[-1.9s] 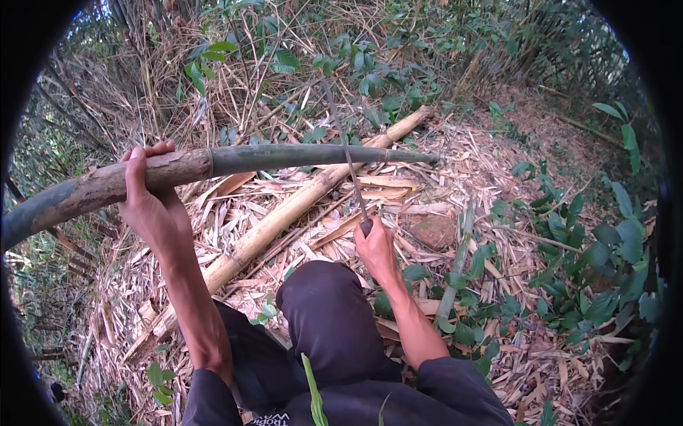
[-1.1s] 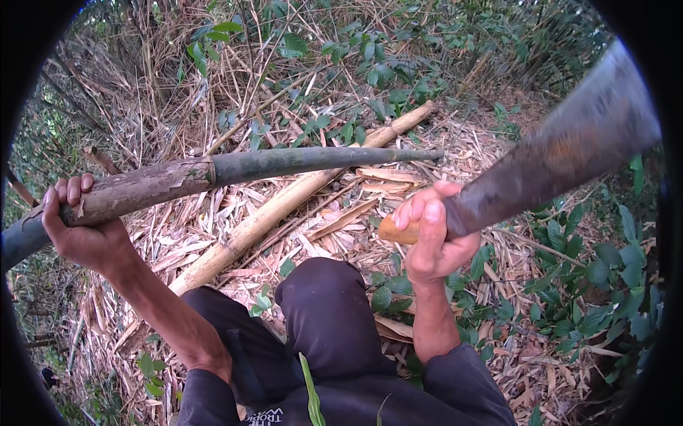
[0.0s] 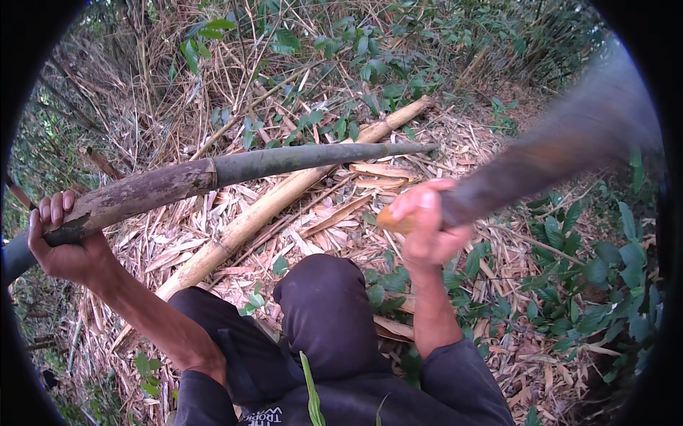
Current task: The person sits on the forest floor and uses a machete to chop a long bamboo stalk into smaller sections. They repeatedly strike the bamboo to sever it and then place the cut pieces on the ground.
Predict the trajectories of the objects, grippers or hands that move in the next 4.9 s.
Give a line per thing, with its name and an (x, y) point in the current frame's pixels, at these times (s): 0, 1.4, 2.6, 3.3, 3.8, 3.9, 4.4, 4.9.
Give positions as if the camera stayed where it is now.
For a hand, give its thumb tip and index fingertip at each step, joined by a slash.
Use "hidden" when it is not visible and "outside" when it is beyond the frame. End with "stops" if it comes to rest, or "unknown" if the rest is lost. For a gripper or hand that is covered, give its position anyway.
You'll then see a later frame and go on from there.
machete with wooden handle: (518, 170) (358, 187) (366, 187) (507, 162) (367, 200) (369, 199) (420, 139) (359, 212)
long green bamboo stalk: (128, 197) (126, 209) (128, 198) (127, 216) (125, 225) (125, 230) (126, 234) (122, 238)
left hand: (38, 219)/(43, 222) (38, 221)/(47, 219) (51, 218)/(51, 216) (35, 250)/(40, 251) (40, 241)/(43, 239) (39, 253)/(43, 253) (36, 288)/(34, 282) (46, 265)/(51, 271)
right hand: (408, 190)/(415, 182) (361, 229)/(372, 233) (368, 228)/(376, 233) (415, 178)/(415, 175) (369, 240)/(375, 246) (367, 240)/(374, 248) (395, 203)/(399, 200) (370, 241)/(377, 243)

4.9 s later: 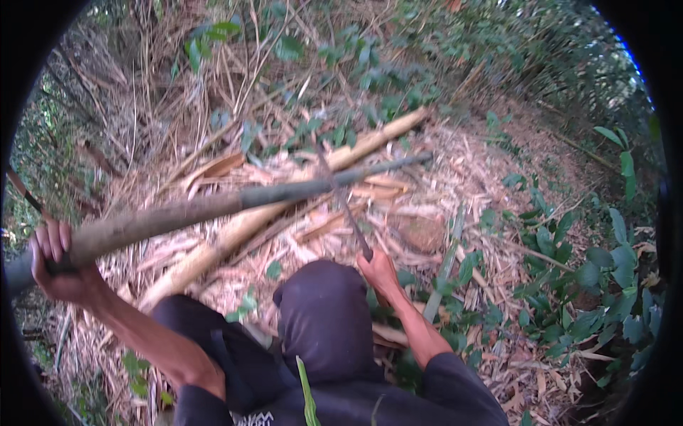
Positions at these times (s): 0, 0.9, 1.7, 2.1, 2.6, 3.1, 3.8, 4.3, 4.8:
machete with wooden handle: (350, 218) (343, 247) (338, 237) (337, 265) (322, 278) (302, 280) stops
long green bamboo stalk: (117, 231) (124, 232) (138, 212) (124, 228) (99, 212) (125, 225) (219, 242) (248, 251) (276, 224)
left hand: (39, 251)/(43, 258) (72, 203)/(71, 201) (114, 179)/(110, 171) (75, 197)/(75, 193) (38, 212)/(40, 199) (71, 249)/(80, 237) (183, 264)/(179, 262) (190, 278)/(181, 263) (208, 269)/(202, 260)
right hand: (362, 246)/(368, 248) (358, 280)/(363, 280) (349, 272)/(355, 276) (346, 290)/(356, 293) (339, 298)/(352, 292) (271, 243)/(264, 222) (375, 167)/(365, 168) (450, 182)/(438, 185) (343, 225)/(347, 231)

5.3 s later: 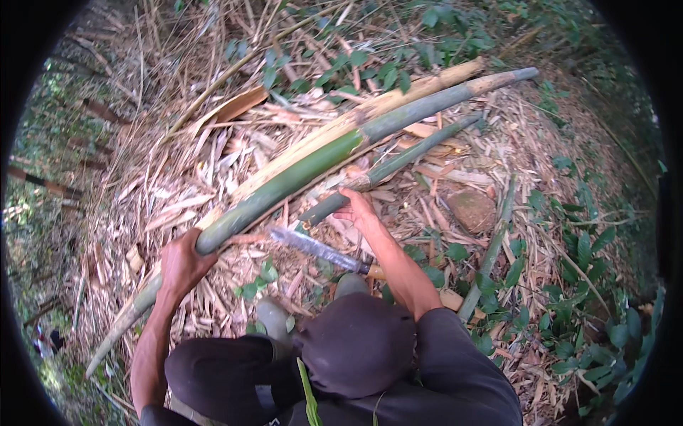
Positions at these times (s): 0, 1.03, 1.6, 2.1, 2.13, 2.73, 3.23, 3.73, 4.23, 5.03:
machete with wooden handle: (333, 257) (333, 257) (333, 257) (333, 257) (333, 257) (333, 257) (347, 259) (337, 259) (342, 275) (384, 247)
long green bamboo stalk: (277, 189) (295, 253) (274, 256) (263, 260) (262, 259) (237, 276) (238, 275) (247, 265) (256, 257) (250, 262)
short grey-green bamboo section: (390, 167) (340, 187) stops
left hand: (210, 254)/(201, 241) (226, 310)/(220, 299) (196, 315)/(194, 302) (199, 311)/(196, 300) (201, 310)/(196, 298) (229, 277)/(228, 270) (237, 281)/(233, 270) stops
right hand: (339, 190)/(336, 194) (374, 194)/(365, 195) (367, 195)/(390, 189) (361, 198)/(385, 180) (360, 197)/(383, 178) (391, 239)/(390, 221) (405, 279)/(402, 257) (377, 271)/(381, 261) (379, 288)/(384, 276) (427, 304)/(432, 302)

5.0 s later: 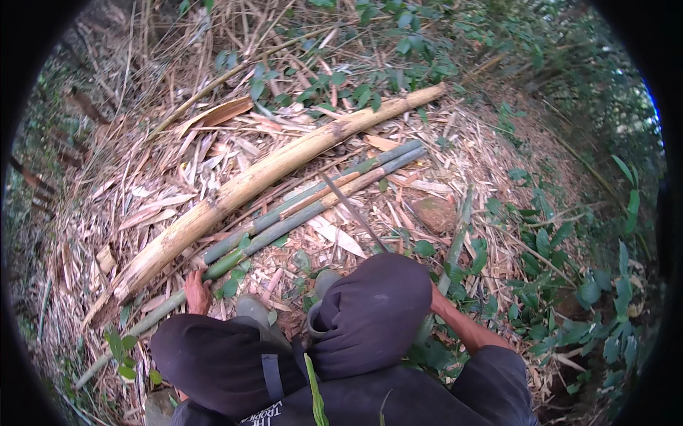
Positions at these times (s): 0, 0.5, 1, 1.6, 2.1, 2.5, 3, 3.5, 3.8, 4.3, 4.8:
machete with wooden handle: (365, 225) (315, 202) (385, 89) (261, 123) (208, 168) (232, 305) (229, 305) (238, 317) (234, 306) (230, 288) (228, 242)
long green bamboo stalk: (224, 264) (218, 270) (200, 283) (201, 281) (198, 284) (198, 285) (197, 286) (197, 286) (196, 287) (197, 285) (192, 291)
left hand: (209, 284)/(205, 270) (211, 283)/(206, 270) (214, 280)/(207, 268) (214, 280)/(208, 269) (209, 279)/(204, 271) (205, 281)/(201, 274) (204, 283)/(200, 274) (202, 283)/(200, 276) (202, 283)/(200, 276) (171, 296)/(161, 302) (149, 307)/(152, 308)
right hand: (402, 286)/(405, 285) (354, 256)/(355, 255) (409, 156)/(409, 148) (386, 184)/(375, 164) (336, 247)/(333, 218) (297, 319)/(305, 332) (268, 315)/(274, 332) (270, 324)/(279, 340) (269, 321)/(278, 336) (279, 311)/(287, 321) (325, 294)/(310, 285)

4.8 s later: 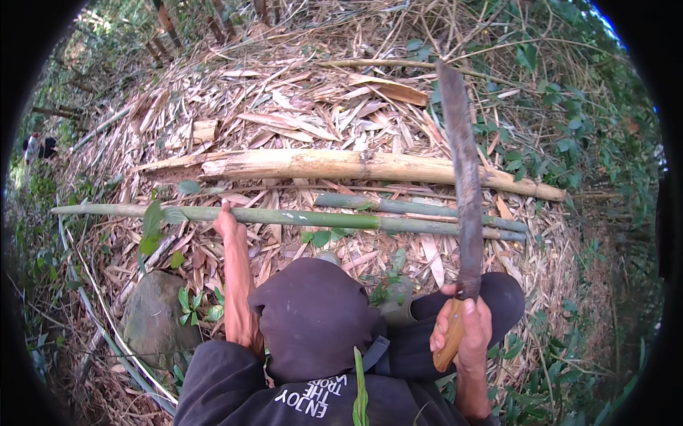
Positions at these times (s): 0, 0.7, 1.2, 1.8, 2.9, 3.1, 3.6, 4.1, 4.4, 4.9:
machete with wooden handle: (470, 218) (624, 306) (602, 291) (565, 237) (542, 242) (535, 239) (579, 260) (573, 254) (565, 252) (540, 265)
long green bamboo stalk: (277, 216) (630, 100) (648, 169) (630, 169) (612, 185) (605, 182) (617, 197) (599, 194) (605, 195) (596, 189)
right hand: (470, 300)/(448, 287) (561, 334)/(569, 326) (552, 318)/(556, 314) (520, 292)/(526, 289) (505, 293)/(503, 296) (491, 295)/(490, 296) (522, 303)/(523, 303) (519, 303)/(521, 303) (513, 300)/(514, 301) (501, 310)/(495, 309)

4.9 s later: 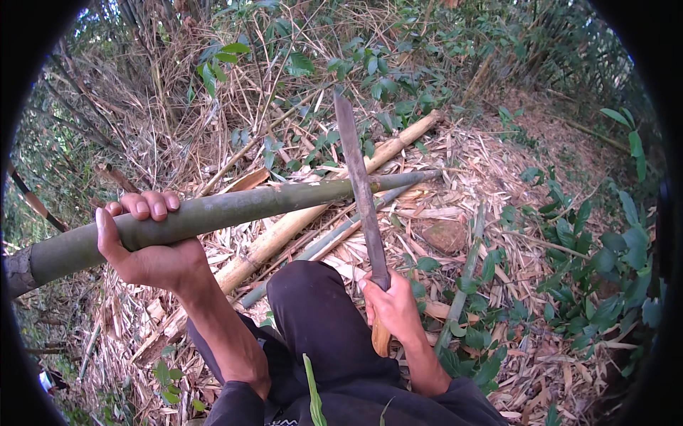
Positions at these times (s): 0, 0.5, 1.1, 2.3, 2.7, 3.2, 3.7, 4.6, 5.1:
machete with wooden handle: (368, 218) (355, 209) (524, 219) (350, 215) (366, 220) (537, 283) (363, 233) (372, 285) (326, 307)
long green bamboo stalk: (187, 219) (188, 228) (176, 230) (179, 236) (174, 237) (179, 242) (148, 237) (124, 227) (155, 275)
left hand: (102, 215)/(118, 208) (110, 229)/(127, 211) (98, 237)/(114, 225) (109, 241)/(130, 223) (106, 255)/(115, 235) (104, 278)/(117, 247) (161, 222)/(169, 209) (70, 213)/(82, 215) (140, 290)/(133, 277)
right hand: (363, 280)/(366, 282) (365, 271)/(372, 270) (385, 266)/(397, 261) (361, 268)/(368, 271) (362, 272)/(367, 279) (466, 263)/(478, 245) (369, 283)/(374, 286) (369, 290)/(378, 289) (351, 314)/(354, 303)

